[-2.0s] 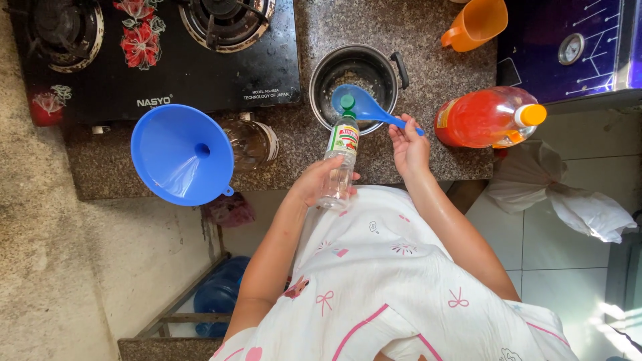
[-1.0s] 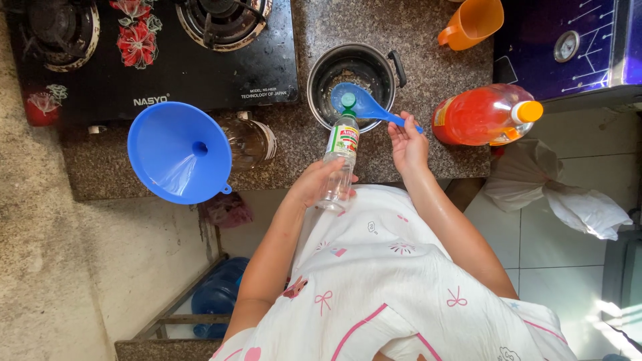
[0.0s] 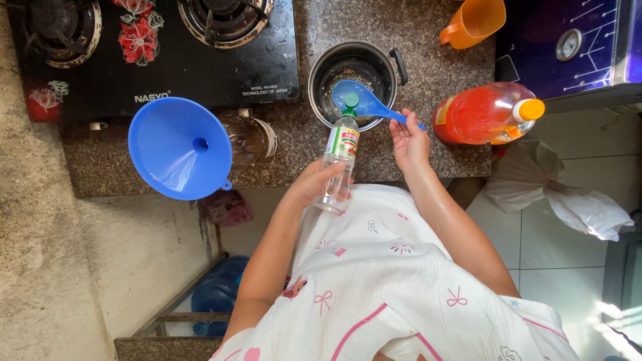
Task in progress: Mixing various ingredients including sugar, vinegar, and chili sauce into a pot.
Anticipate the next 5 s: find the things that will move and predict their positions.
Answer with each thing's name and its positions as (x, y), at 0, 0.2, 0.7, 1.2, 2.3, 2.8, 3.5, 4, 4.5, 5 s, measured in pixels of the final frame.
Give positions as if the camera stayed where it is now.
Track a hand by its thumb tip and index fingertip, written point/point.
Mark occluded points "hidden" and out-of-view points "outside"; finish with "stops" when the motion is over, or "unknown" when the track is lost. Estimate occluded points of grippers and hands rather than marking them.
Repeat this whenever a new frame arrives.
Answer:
small clear vinegar bottle with green cap: (340, 155) (336, 152) (335, 133) (326, 155) hidden hidden hidden hidden hidden hidden
blue plastic spoon: (374, 106) (375, 106) (374, 107) (363, 101) (363, 101) (363, 101) (363, 101) (363, 101) (374, 86) (373, 101)
large red chili sauce bottle: (483, 114) (483, 114) (483, 114) (483, 114) (472, 122) (426, 147) (363, 164) (327, 169) (323, 179) (323, 176)
orange bottle cap: (532, 108) (532, 108) (532, 108) (532, 108) (505, 127) (446, 152) (441, 95) (425, 101) (412, 105) (402, 109)
left hand: (343, 164)/(347, 163) (343, 164)/(343, 161) (337, 167)/(317, 134) (331, 170)/(319, 141) (271, 181)/(264, 182) (419, 169)/(410, 113) (359, 177)/(351, 133) (315, 149)/(317, 137) (314, 138)/(338, 149) (309, 143)/(336, 145)
right hand: (415, 114)/(405, 111) (414, 112)/(404, 110) (407, 109)/(399, 106) (341, 144)/(336, 129) (486, 127)/(508, 116) (435, 155)/(456, 144) (416, 115)/(412, 103) (384, 114)/(393, 118) (399, 67)/(404, 65) (385, 97)/(390, 91)

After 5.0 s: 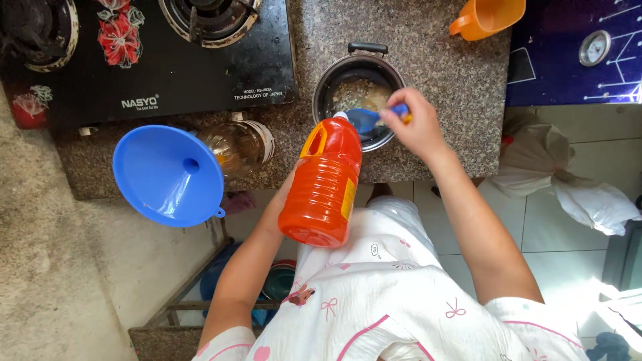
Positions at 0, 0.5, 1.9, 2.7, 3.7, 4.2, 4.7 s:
blue plastic spoon: (375, 117) (371, 131) (368, 131) (375, 117) (374, 120) (371, 126) (377, 119)
large red chili sauce bottle: (323, 183) (316, 190) (282, 191) (284, 180) (284, 178) (287, 187) (322, 172)
orange bottle cap: (406, 118) hidden (397, 168) hidden hidden (400, 162) (431, 154)
left hand: (306, 160)/(336, 158) (317, 156)/(352, 159) (322, 182)/(351, 177) (323, 175)/(355, 169) (327, 175)/(357, 168) (325, 182)/(358, 178) (315, 148)/(331, 151)
right hand: (388, 107)/(393, 100) (398, 142)/(393, 134) (403, 142)/(389, 139) (390, 152)/(392, 139) (392, 148)/(393, 137) (409, 137)/(394, 133) (423, 157)/(429, 146)

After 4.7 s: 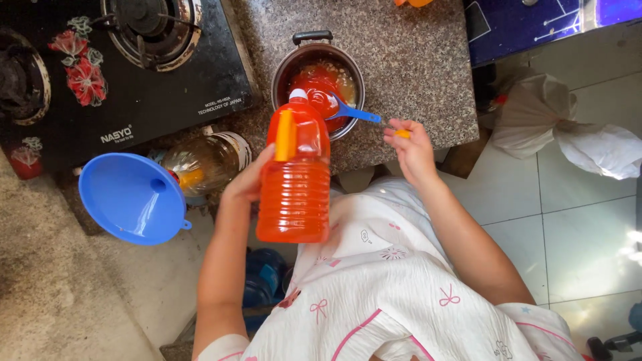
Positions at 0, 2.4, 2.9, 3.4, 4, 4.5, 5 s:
small clear vinegar bottle with green cap: hidden hidden (312, 224) (350, 147) (348, 141) hidden hidden
large red chili sauce bottle: (295, 171) (361, 212) (380, 144) (383, 94) (371, 86) (375, 92) (375, 92)
orange bottle cap: (402, 133) (375, 205) (411, 137) (400, 92) (375, 77) (378, 94) (378, 94)
left hand: (275, 150)/(297, 149) (178, 219)/(161, 221) (309, 230)/(298, 229) (355, 147)/(346, 144) (351, 140)/(342, 137) (368, 107)/(364, 102) (363, 95)/(361, 96)
right hand: (394, 138)/(399, 126) (373, 228)/(373, 219) (391, 152)/(388, 147) (391, 114)/(393, 110) (374, 105)/(372, 96) (375, 122)/(374, 114) (394, 146)/(393, 137)

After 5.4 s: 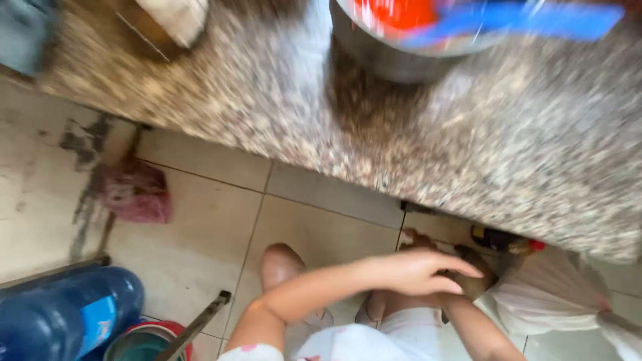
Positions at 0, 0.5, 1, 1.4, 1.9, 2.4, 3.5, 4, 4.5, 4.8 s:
blue plastic spoon: (507, 20) (507, 20) (427, 297) outside outside outside outside outside outside outside
small metal pot with black handle: (421, 25) (412, 29) (369, 224) outside outside outside outside outside outside outside
left hand: (448, 287)/(464, 274) (375, 19)/(340, 36) outside/(288, 319) outside outside outside outside outside outside outside
right hand: (394, 224)/(390, 212) (383, 341)/(363, 330) outside outside outside outside outside outside outside outside

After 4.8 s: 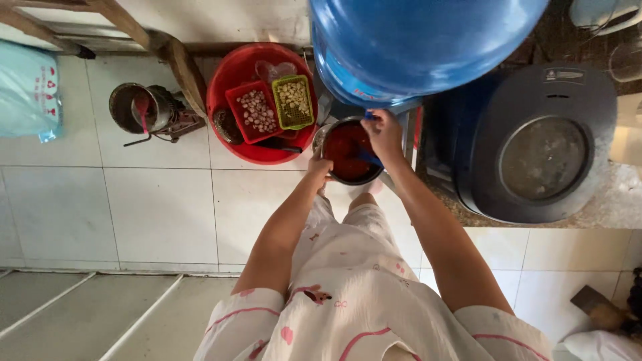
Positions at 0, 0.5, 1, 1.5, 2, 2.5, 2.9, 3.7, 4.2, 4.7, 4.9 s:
small metal pot with black handle: (353, 151) (355, 136) (357, 134) (356, 131) (355, 135) (360, 138) (361, 135) (358, 136) (363, 136) (361, 139) (357, 140)
left hand: (331, 167)/(325, 142) (335, 149)/(332, 123) (336, 146)/(332, 120) (334, 144)/(332, 118) (332, 148)/(330, 126) (336, 151)/(336, 129) (337, 149)/(333, 122) (335, 149)/(332, 123) (341, 147)/(339, 119) (337, 151)/(337, 125) (333, 154)/(331, 126)

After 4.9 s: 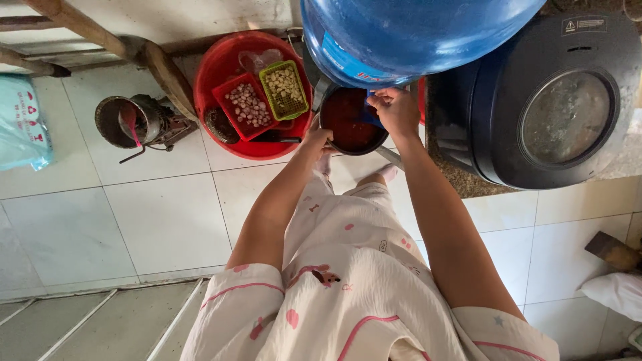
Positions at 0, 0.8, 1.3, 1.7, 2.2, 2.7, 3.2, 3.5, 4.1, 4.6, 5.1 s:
blue plastic spoon: (371, 117) (371, 117) (371, 117) (371, 117) (371, 117) (384, 146) (381, 154) (400, 170) (418, 175) (501, 211) (618, 195)
small metal pot with black handle: (354, 120) (357, 121) (357, 119) (354, 119) (353, 120) (355, 138) (371, 150) (372, 145) (380, 157) (421, 158) (533, 133)
left hand: (332, 138)/(326, 110) (335, 139)/(327, 112) (333, 139)/(325, 111) (332, 141)/(324, 112) (328, 142)/(321, 114) (330, 155)/(327, 131) (339, 167)/(337, 135) (341, 164)/(338, 132) (344, 179)/(341, 140) (367, 187)/(371, 152) (466, 161)/(470, 110)
right hand: (369, 99)/(373, 95) (368, 98)/(373, 95) (370, 98)/(374, 94) (371, 96)/(375, 93) (371, 98)/(376, 95) (390, 161)/(403, 144) (386, 169)/(378, 161) (398, 173)/(395, 171) (411, 178)/(405, 172) (455, 213)/(452, 202) (544, 189)/(543, 186)

